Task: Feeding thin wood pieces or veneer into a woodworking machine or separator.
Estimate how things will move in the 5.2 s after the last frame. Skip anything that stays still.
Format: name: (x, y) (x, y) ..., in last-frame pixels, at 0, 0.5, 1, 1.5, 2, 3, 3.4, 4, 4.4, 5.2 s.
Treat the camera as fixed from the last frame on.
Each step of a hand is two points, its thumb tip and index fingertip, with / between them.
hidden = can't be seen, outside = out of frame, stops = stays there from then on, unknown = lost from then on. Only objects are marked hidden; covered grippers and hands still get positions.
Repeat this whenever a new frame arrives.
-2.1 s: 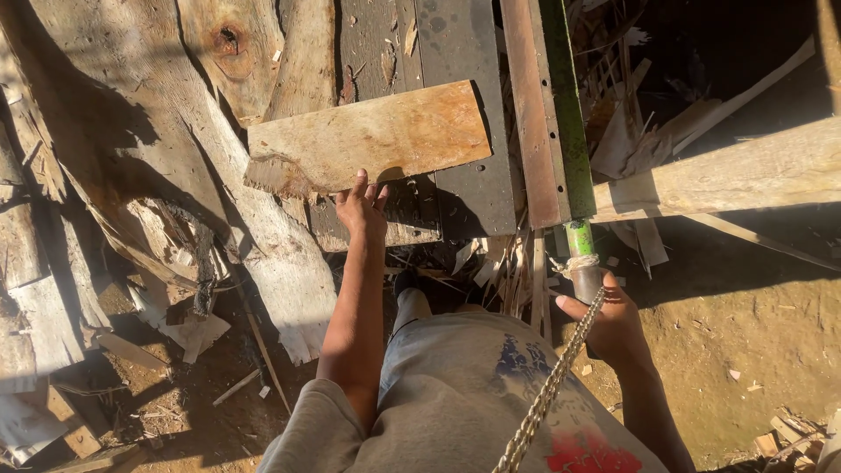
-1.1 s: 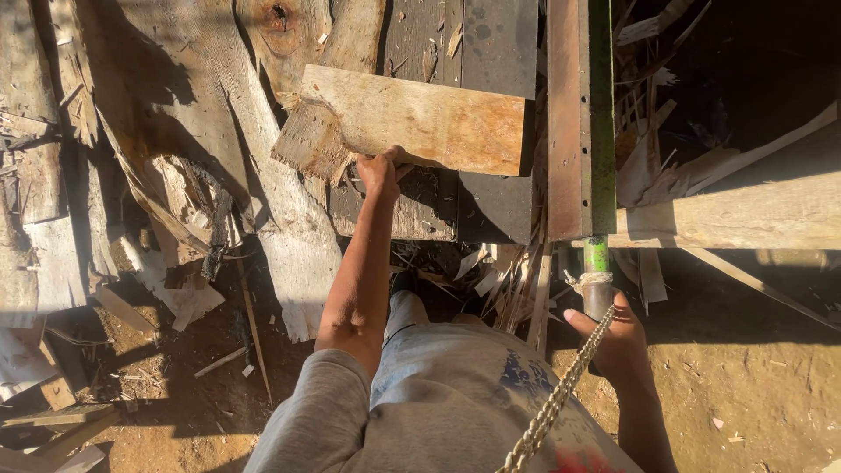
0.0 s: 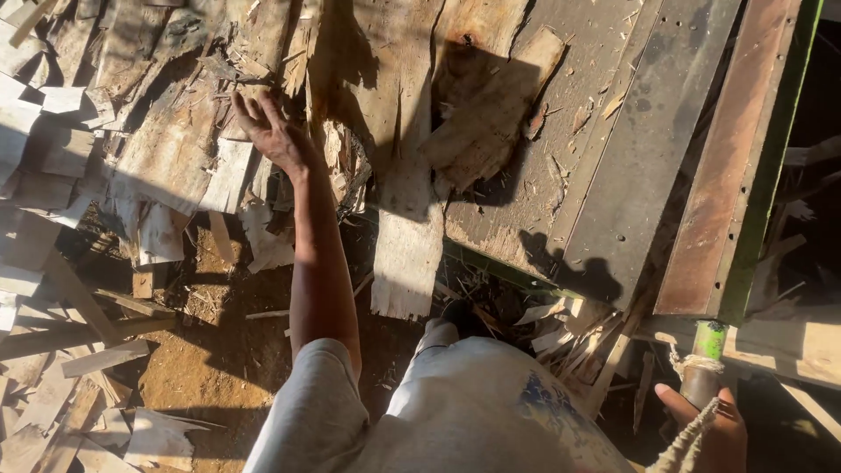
small tapered veneer piece: (497, 108) (516, 133) (517, 137) (627, 192) (644, 204) (602, 172) (599, 185) (637, 188) (630, 198) (581, 183)
cutter blade lever with green handle: (742, 158) (829, 203) outside outside outside (823, 229) outside outside (739, 228) (792, 242)
left hand: (257, 94)/(231, 92) (466, 159)/(449, 133) (497, 162)/(495, 156) (615, 239)/(608, 228) (627, 249)/(615, 235) (611, 252)/(590, 224) (573, 230)/(584, 212) (610, 227)/(618, 196) (601, 231)/(612, 201) (574, 236)/(572, 223)
right hand: (695, 423)/(687, 407) (661, 421)/(686, 428) (658, 416)/(677, 414) (664, 415)/(684, 404) (664, 422)/(693, 405) (633, 407)/(656, 397) (653, 413)/(676, 396) (653, 414)/(684, 397) (590, 387)/(613, 378) (619, 414)/(622, 414)

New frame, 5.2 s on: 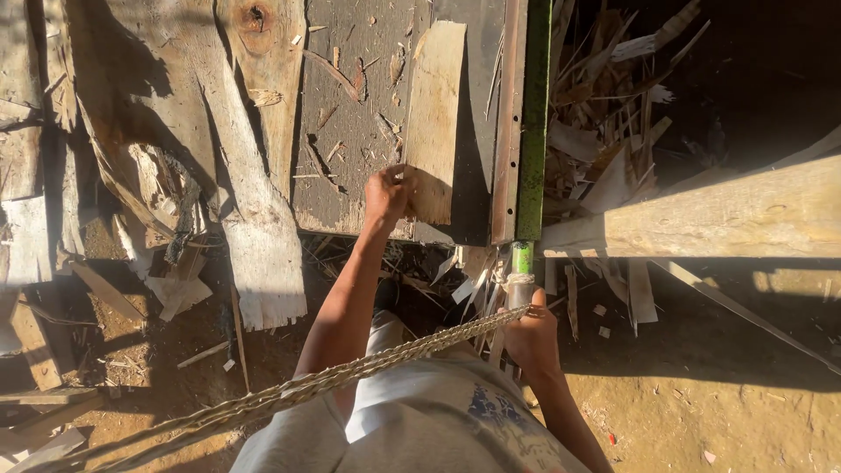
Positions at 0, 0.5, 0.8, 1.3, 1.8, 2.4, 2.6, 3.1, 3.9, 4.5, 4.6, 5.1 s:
small tapered veneer piece: (435, 121) (338, 185) (55, 160) hidden hidden hidden hidden hidden hidden hidden hidden hidden
large irregular veneer sheet: (164, 59) (164, 59) (164, 59) (227, 66) (229, 67) (278, 83) (295, 92) (303, 82) (420, 85) (452, 75) (434, 47) (439, 64)
cutter blade lever with green handle: (523, 112) (442, 140) (406, 106) (334, 39) (334, 39) (334, 39) (334, 39) (334, 39) (334, 39) (334, 39) (334, 39) (433, 130)
left hand: (414, 178)/(412, 165) (342, 258)/(336, 241) (76, 226)/(68, 211) (235, 225)/(213, 222) (245, 211)/(233, 208) (245, 205)/(243, 192) (247, 188)/(245, 186) (279, 170)/(272, 164) (367, 172)/(361, 167) (378, 161)/(376, 147) stops
right hand: (516, 323)/(520, 322) (561, 272)/(593, 264) unknown

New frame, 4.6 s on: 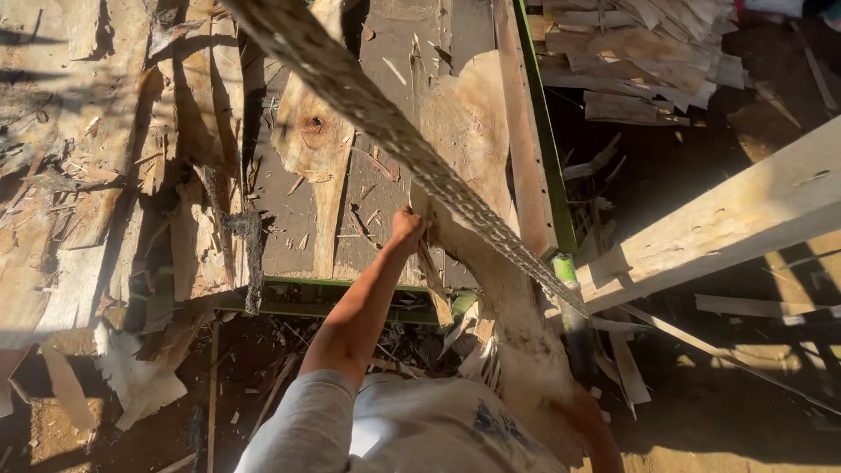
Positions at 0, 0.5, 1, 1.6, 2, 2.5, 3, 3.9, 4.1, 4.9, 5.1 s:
large irregular veneer sheet: (469, 151) (467, 164) (462, 171) (459, 176) (452, 185) (455, 193) (449, 173) (458, 155) (464, 156) (428, 152) (408, 191)
cutter blade lever with green handle: (532, 138) (554, 143) (552, 145) (547, 168) (565, 192) (563, 174) stops
left hand: (428, 216)/(426, 214) (424, 225)/(420, 215) (427, 222)/(421, 212) (423, 227)/(416, 218) (415, 234)/(398, 213) (498, 280)/(484, 248) (491, 274)/(479, 241) (481, 232)/(468, 205) (494, 221)/(471, 197) (424, 211)/(420, 198) (392, 266)/(393, 238)
right hand: (548, 401)/(562, 387) (545, 357)/(549, 329) (555, 352)/(570, 326) (538, 361)/(543, 352) (574, 362)/(559, 352) (475, 378)/(474, 375) (546, 408)/(569, 396) (505, 330)/(503, 325) (500, 334)/(495, 322) (442, 349)/(440, 319) (457, 309)/(449, 294)

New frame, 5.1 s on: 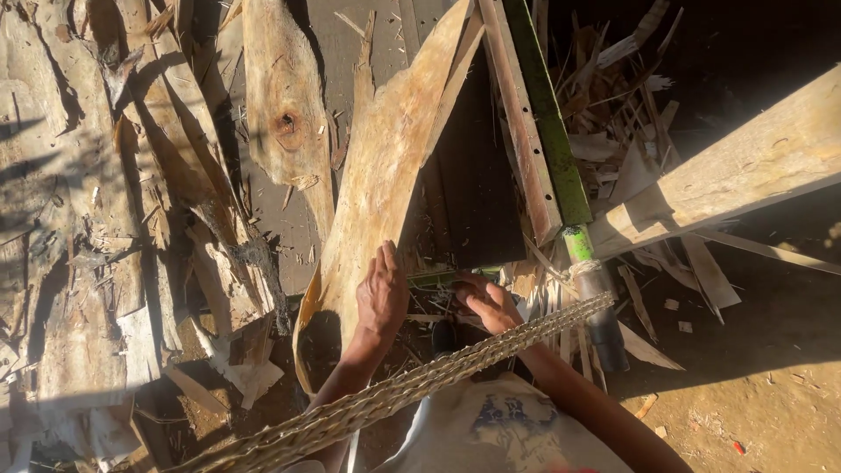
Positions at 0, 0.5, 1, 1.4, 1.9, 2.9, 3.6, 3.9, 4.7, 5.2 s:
large irregular veneer sheet: (381, 184) (400, 251) (399, 244) (388, 253) (394, 234) (396, 236) (385, 227) (388, 234) (362, 230) (361, 179)
long narrow veneer strip: (455, 81) (478, 154) (471, 146) (415, 153) (252, 378) (333, 400) (441, 141) (445, 146) (401, 122) (288, 113)
left hand: (391, 269)/(383, 239) (417, 368)/(400, 345) (417, 343)/(409, 324) (413, 339)/(407, 323) (404, 342)/(401, 327) (412, 335)/(411, 321) (424, 284)/(421, 272) (421, 291)/(416, 277) (357, 291)/(358, 292) (293, 279)/(296, 279)
right hand: (472, 294)/(463, 274) (453, 206)/(462, 205) (445, 208)/(454, 216) (402, 249)/(413, 249) (404, 290)/(400, 287) (426, 283)/(419, 278) (441, 232)/(446, 230) (440, 248)/(446, 256) (465, 198)/(466, 209) (425, 254)/(454, 209)

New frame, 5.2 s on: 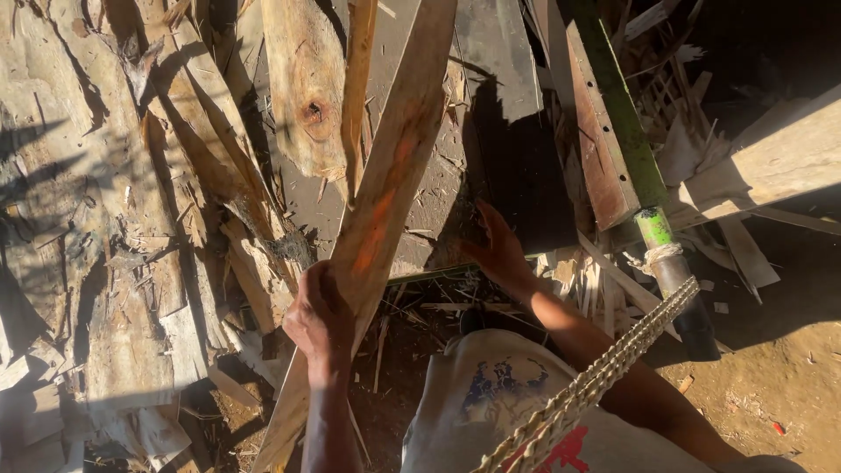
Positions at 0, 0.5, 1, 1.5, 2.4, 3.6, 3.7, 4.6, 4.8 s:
large irregular veneer sheet: (394, 164) (399, 123) (493, 130) (494, 133) (510, 129) (511, 85) (516, 86) (470, 116) (466, 130)
cutter blade lever with green handle: (607, 112) (607, 112) (607, 112) (607, 112) (611, 120) (615, 107) (596, 111) (638, 106) (631, 106)
long narrow veneer strip: (357, 85) (351, 106) stops
left hand: (327, 268)/(329, 267) (315, 152)/(324, 152) (458, 261)/(438, 249) (469, 269)/(457, 279) (500, 236)/(495, 237) (489, 191)/(488, 180) (498, 194)/(494, 184) (459, 226)/(422, 208) (522, 208)/(477, 183)
right hand: (457, 241)/(484, 195) (473, 282)/(465, 265) (557, 258)/(560, 249) (589, 278)/(584, 260) (696, 248)/(659, 244) (648, 305)/(658, 284) (615, 312)/(627, 304) (660, 300)/(669, 290) (664, 303)/(672, 292)

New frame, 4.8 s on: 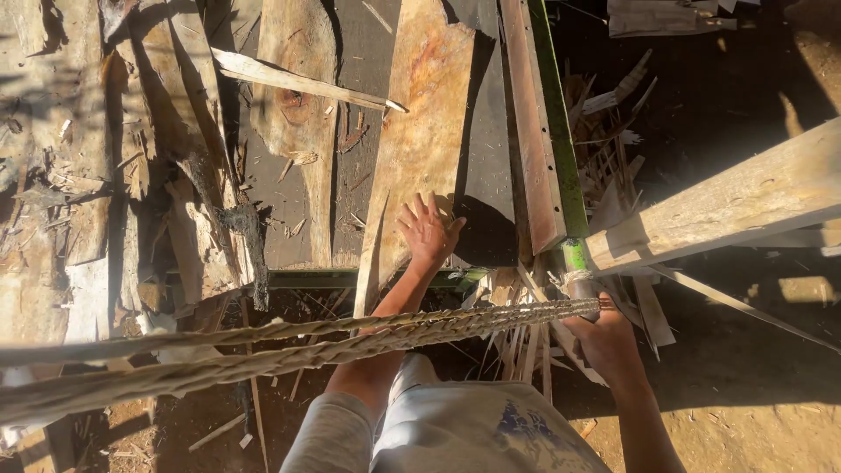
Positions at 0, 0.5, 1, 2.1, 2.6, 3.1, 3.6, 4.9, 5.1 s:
large irregular veneer sheet: (420, 138) (415, 108) (362, 86) (339, 130) (290, 148) (354, 171) (345, 160) (358, 167) (375, 179)
cutter blade lever with green handle: (543, 125) (548, 119) (539, 132) (542, 139) (547, 143) (543, 155) (563, 134) (532, 159) (532, 159)
left hand: (461, 220)/(424, 190) (416, 183)/(416, 182) (329, 160)/(329, 150) (354, 173)/(350, 169) (393, 190)/(391, 200) (386, 202)/(386, 211) (399, 195)/(395, 195) (317, 242)/(313, 246) (323, 246)/(309, 258)
right hand: (568, 318)/(577, 310) (570, 319)/(580, 306) (562, 318)/(568, 306) (560, 312)/(570, 297) (560, 310)/(567, 296) (553, 317)/(567, 303) (597, 304)/(603, 286) (472, 305)/(476, 283) (439, 230)/(444, 205)

